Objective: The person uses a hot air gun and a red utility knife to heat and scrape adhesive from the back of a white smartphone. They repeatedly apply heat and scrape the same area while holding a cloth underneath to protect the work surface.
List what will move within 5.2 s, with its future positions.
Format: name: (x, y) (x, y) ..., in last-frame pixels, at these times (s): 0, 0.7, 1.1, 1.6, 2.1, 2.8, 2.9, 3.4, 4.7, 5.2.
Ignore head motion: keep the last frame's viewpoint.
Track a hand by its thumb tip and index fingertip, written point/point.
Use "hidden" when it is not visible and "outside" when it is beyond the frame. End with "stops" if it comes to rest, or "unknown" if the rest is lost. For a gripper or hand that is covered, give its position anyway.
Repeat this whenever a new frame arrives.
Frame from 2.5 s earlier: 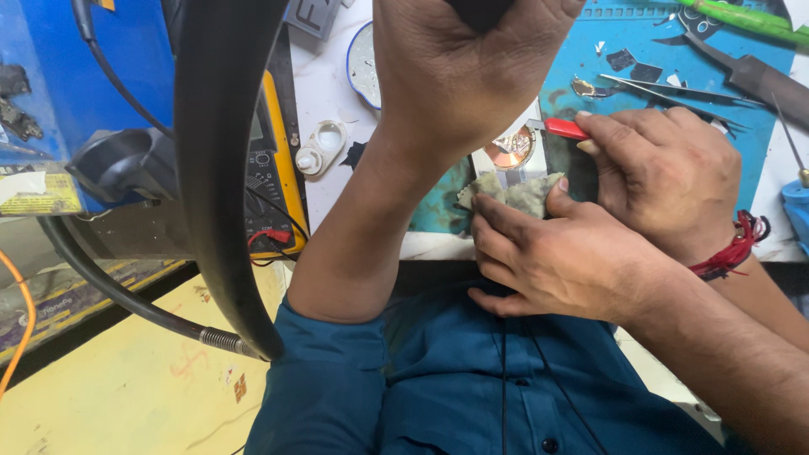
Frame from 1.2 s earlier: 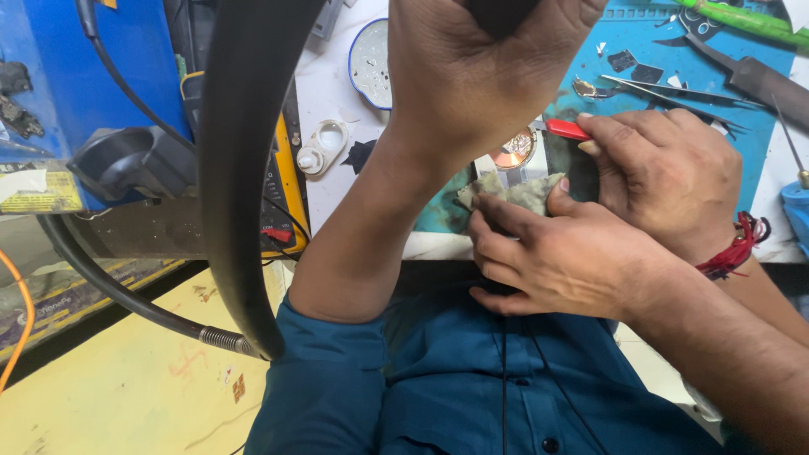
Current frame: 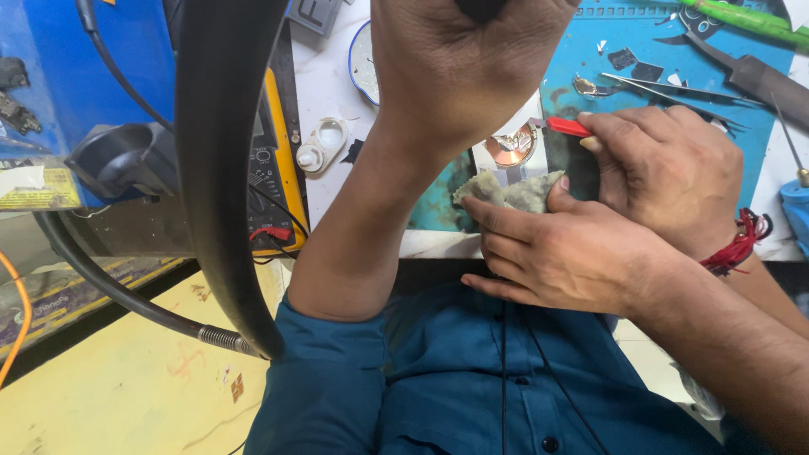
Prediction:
black and yellow hot air gun: (480, 9) (471, 10) (476, 11) (479, 12) (484, 12) (442, 28) (434, 31) (393, 46) (116, 160) (116, 160)
red utility knife: (571, 128) (552, 143) (553, 143) (552, 142) (551, 141) (580, 125) (590, 123) (585, 134) (594, 118) (635, 135)
metal tweezers: (680, 94) (680, 94) (680, 94) (680, 94) (680, 94) (680, 94) (680, 94) (680, 94) (680, 94) (684, 57)
left hand: outside/(530, 22) outside/(530, 23) outside/(536, 18) outside/(534, 23) outside/(548, 24) outside/(505, 37) outside/(476, 32) (211, 119)/(212, 69) (188, 253)/(231, 220) outside
right hand: (555, 201)/(475, 197) (569, 174)/(565, 146) (573, 161)/(576, 132) (574, 152)/(576, 139) (574, 145)/(579, 138) (570, 155)/(537, 177) (575, 157)/(522, 188) (566, 174)/(534, 184) (559, 233)/(501, 211) (709, 93)/(717, 73)

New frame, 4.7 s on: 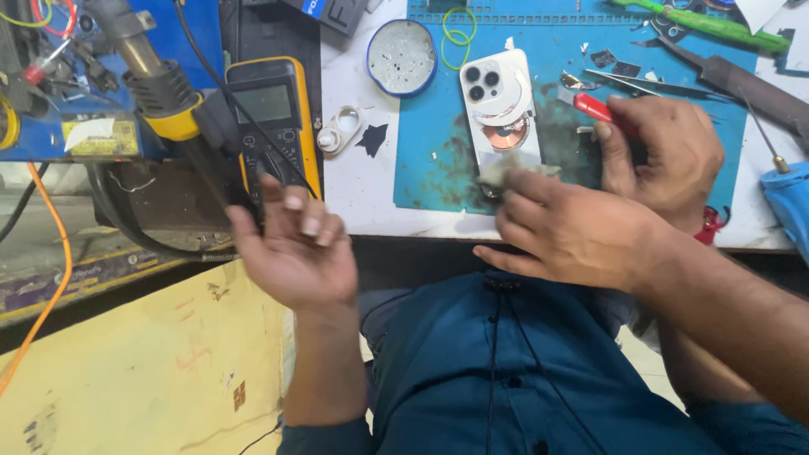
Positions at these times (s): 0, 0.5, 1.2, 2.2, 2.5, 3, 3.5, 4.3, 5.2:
red utility knife: (604, 112) (645, 123) stops
white smartphone: (502, 121) (502, 121) (502, 121) (519, 106) (519, 109) (520, 108) (519, 110) (518, 100) (526, 99)
metal tweezers: (657, 85) (686, 50) (673, 177) (614, 144) (719, 63) (613, 163) (580, 166) (624, 167) (620, 155)
curved back glass fragment: (506, 109) (506, 109) (506, 109) (541, 81) outside (636, 43) stops
left hand: (229, 213)/(270, 185) outside (580, 360)/(578, 347) (511, 180)/(514, 170) (512, 179)/(513, 170) (517, 180)/(513, 176) (516, 182)/(510, 183) (526, 161)/(511, 121) (542, 155)/(519, 126)
right hand: (571, 223)/(517, 199) (710, 88)/(716, 69) (621, 170)/(639, 147) (574, 136)/(588, 118) (677, 87)/(701, 53) (563, 160)/(584, 131) (548, 156)/(552, 141) (573, 156)/(585, 146) (573, 149)/(580, 139)

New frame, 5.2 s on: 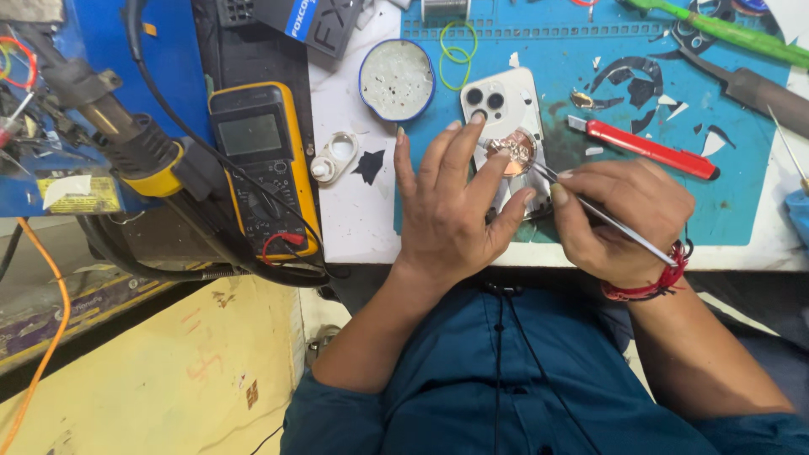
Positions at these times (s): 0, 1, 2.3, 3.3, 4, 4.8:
red utility knife: (646, 148) (646, 148) (646, 148) (646, 148) (646, 148) (527, 217)
white smartphone: (507, 142) (505, 139) (509, 139) (506, 137) (499, 163) (501, 162)
metal tweezers: (604, 214) (594, 197) (613, 207) (628, 189) (685, 79) (685, 141)
left hand: (529, 192)/(504, 160) (533, 190)/(497, 152) (535, 191)/(497, 165) (545, 207)/(498, 157) (457, 207)/(450, 194) (500, 255)/(491, 247)
right hand: (561, 185)/(568, 177) (554, 175)/(566, 159) (569, 175)/(577, 170) (593, 169)/(611, 156) (658, 135)/(682, 120) (560, 237)/(535, 216)

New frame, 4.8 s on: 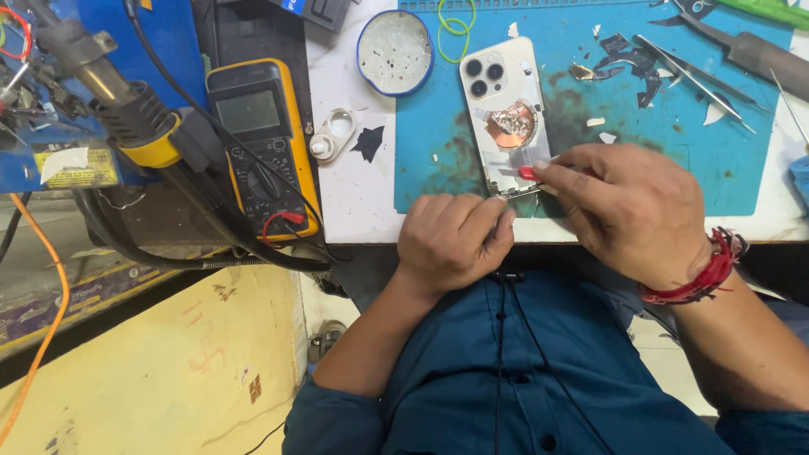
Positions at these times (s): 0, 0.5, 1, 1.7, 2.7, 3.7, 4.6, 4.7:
red utility knife: (533, 173) (513, 172) (511, 171) (515, 165) (509, 166) (511, 172) (506, 159) (509, 163)
left hand: (508, 212)/(499, 204) (504, 204)/(496, 198) (499, 200)/(493, 194) stops
right hand: (567, 191)/(543, 169) (537, 191)/(514, 169) (535, 194)/(505, 169) (534, 184)/(513, 160) (531, 180)/(503, 165) (539, 187)/(519, 172) (536, 170)/(514, 159) (537, 174)/(513, 162)

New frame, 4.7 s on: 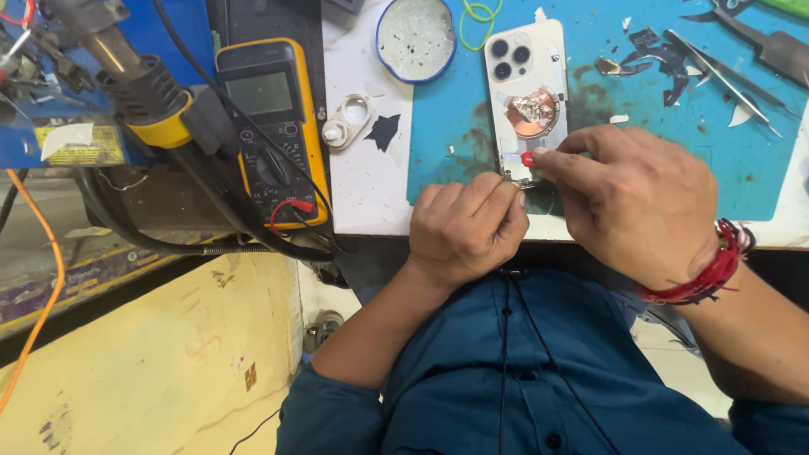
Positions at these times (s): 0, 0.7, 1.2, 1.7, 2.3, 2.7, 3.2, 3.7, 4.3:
right hand: (560, 173)/(536, 158) (561, 175)/(530, 159) (550, 170)/(523, 156) (552, 172)/(520, 151) (542, 172)/(526, 156) (545, 164)/(525, 152) stops

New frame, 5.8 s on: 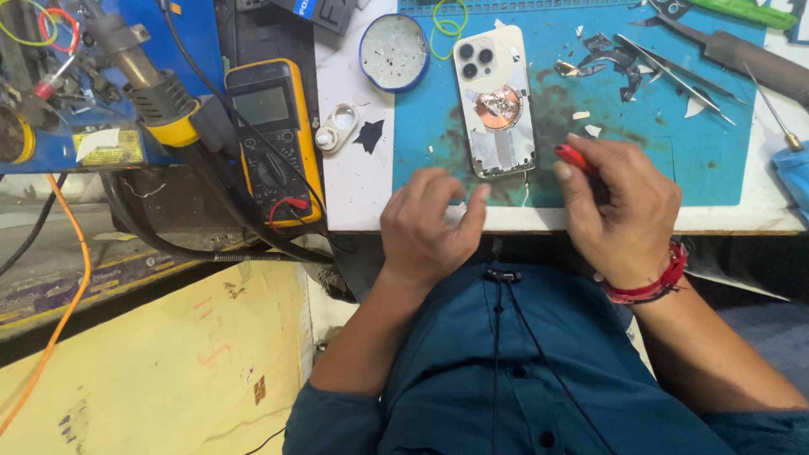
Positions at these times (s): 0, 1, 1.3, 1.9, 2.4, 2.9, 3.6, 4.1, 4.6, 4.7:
black and yellow hot air gun: (173, 128) (166, 130) (167, 121) (454, 170) (467, 158) (385, 163) (472, 24) (486, 6) stops
red utility knife: (573, 157) (577, 109) (608, 112) (468, 230) (457, 213) (544, 248) (589, 116) (563, 115) (556, 118) (556, 118)
white smartphone: (496, 102) (494, 119) (497, 112) stops
left hand: (481, 189)/(457, 195) (255, 207)/(210, 200) (241, 195)/(213, 195) (405, 245)/(366, 218) (433, 312)/(384, 230) (254, 284)/(271, 229) (501, 15)/(469, 37) (505, 7)/(476, 29) (501, 19)/(471, 41) (498, 23)/(467, 44)
right hand: (556, 165)/(572, 139) (556, 155)/(555, 78) (575, 127)/(581, 88) (434, 264)/(447, 237) (405, 234)/(416, 254) (546, 242)/(518, 248) (590, 138)/(598, 105) (577, 140)/(579, 112) (575, 142)/(572, 117) (575, 142)/(571, 116)

